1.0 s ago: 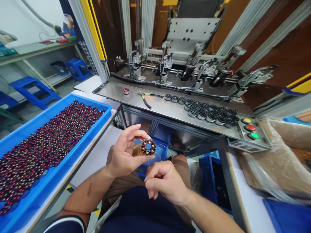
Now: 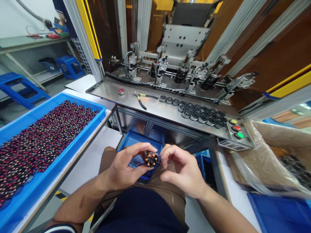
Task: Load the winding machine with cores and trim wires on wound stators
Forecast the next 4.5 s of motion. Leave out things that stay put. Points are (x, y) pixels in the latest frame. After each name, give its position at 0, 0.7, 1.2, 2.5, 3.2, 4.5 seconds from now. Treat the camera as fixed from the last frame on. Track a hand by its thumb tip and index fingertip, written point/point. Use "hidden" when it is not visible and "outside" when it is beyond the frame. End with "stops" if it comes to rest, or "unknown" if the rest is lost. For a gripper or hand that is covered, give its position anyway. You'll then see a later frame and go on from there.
copper-wound stator: (151, 159) (147, 154) (144, 159) (142, 159) (143, 161) (145, 160)
left hand: (150, 168)/(148, 145) (154, 166)/(151, 146) (151, 164)/(148, 151) (147, 167)/(147, 149) (148, 165)/(147, 150) (156, 173)/(148, 151)
right hand: (162, 176)/(166, 165) (157, 158)/(159, 166) (159, 152)/(157, 160) (157, 160)/(154, 159) (152, 165)/(151, 172) (156, 165)/(152, 166)

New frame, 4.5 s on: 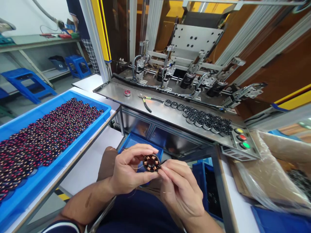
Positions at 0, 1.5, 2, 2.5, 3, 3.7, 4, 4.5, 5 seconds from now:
copper-wound stator: (151, 162) (153, 156) (155, 160) (154, 163) (151, 159) (157, 164) (155, 164) (154, 164) (153, 168)
left hand: (161, 177)/(154, 153) (147, 171)/(139, 148) (153, 164)/(155, 158) (156, 171)/(152, 154) (154, 168)/(150, 151) (154, 160)/(161, 162) (154, 168)/(160, 154) (155, 168)/(160, 156) (150, 150)/(161, 175)
right hand: (161, 168)/(158, 168) (164, 154)/(160, 162) (165, 161)/(162, 165) (161, 153)/(158, 166) (157, 151)/(155, 163) (165, 169)/(160, 171) (167, 175)/(190, 148) (163, 166)/(159, 168) (166, 163)/(163, 169)

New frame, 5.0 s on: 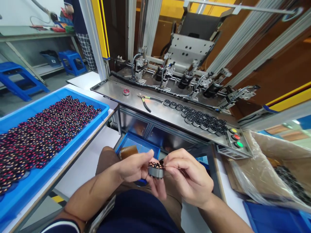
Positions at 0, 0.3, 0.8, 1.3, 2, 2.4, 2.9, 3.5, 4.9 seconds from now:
copper-wound stator: (156, 170) (157, 157) (159, 158) (163, 169) (160, 155) (157, 152) (163, 158) (159, 157) (138, 157)
left hand: (152, 151)/(163, 176) (157, 176)/(153, 152) (159, 164)/(167, 154) (159, 152)/(172, 176) (161, 166)/(160, 151) (157, 164)/(155, 150) (162, 173)/(159, 147) (163, 167)/(164, 150) (138, 164)/(140, 150)
right hand: (168, 164)/(166, 170) (172, 154)/(170, 161) (175, 155)/(172, 162) (175, 159)/(175, 165) (178, 153)/(174, 162) (164, 161)/(159, 168) (161, 162)/(166, 151) (170, 160)/(170, 167) (149, 113)/(149, 108)

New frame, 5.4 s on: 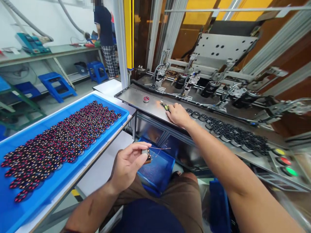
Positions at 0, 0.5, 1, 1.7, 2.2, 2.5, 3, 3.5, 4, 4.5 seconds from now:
copper-wound stator: (146, 155) (158, 157) (176, 165) (174, 166) (175, 169) (175, 171) (175, 172) (176, 175) (172, 167) (172, 167)
green and black wire cutters: (167, 107) (198, 176) (190, 199) (188, 196) (187, 200) (186, 197) (186, 194) (184, 190) (193, 188) (194, 203)
left hand: (146, 153)/(148, 148) (160, 155)/(161, 149) (180, 175)/(178, 157) (179, 175)/(178, 159) (175, 169)/(177, 162) (174, 171)/(179, 165) (172, 173)/(179, 166) (172, 175)/(180, 168) (169, 174)/(176, 159) (167, 173)/(177, 162)
right hand: (166, 110)/(167, 107) (189, 189)/(190, 165) (186, 209)/(184, 181) (185, 205)/(182, 179) (186, 210)/(182, 180) (184, 206)/(180, 178) (185, 202)/(181, 177) (181, 200)/(179, 173) (190, 197)/(185, 171) outside/(198, 191)

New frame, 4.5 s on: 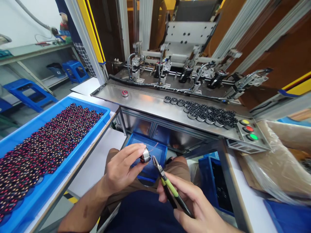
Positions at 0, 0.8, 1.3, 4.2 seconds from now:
green and black wire cutters: (167, 183) (163, 180) (163, 178) hidden
left hand: (144, 161)/(146, 149) (141, 164)/(138, 151) (141, 162)/(140, 149) (129, 95)/(125, 86)
right hand: (178, 207)/(168, 172) (169, 205)/(155, 168) (167, 199)/(150, 169) unknown

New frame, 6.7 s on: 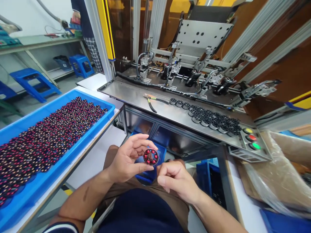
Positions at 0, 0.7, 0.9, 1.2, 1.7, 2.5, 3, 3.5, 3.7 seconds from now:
red-wound stator: (151, 157) (153, 157) (152, 154) (154, 163) (153, 163) (150, 161) (152, 164) (150, 163) (153, 164)
left hand: (154, 170)/(148, 138) (153, 168)/(154, 148) (156, 171)/(156, 147) (158, 167)/(160, 155) (157, 166)/(159, 155) (154, 165)/(155, 152) (153, 170)/(157, 155) (154, 167)/(157, 153) (158, 173)/(159, 156)
right hand: (157, 176)/(164, 185) (165, 157)/(166, 167) (166, 160)/(166, 171) (163, 165)/(164, 166) (163, 159)/(165, 159) (163, 160)/(161, 165) (163, 165)/(161, 166) (161, 173)/(161, 173) (161, 179)/(162, 162)

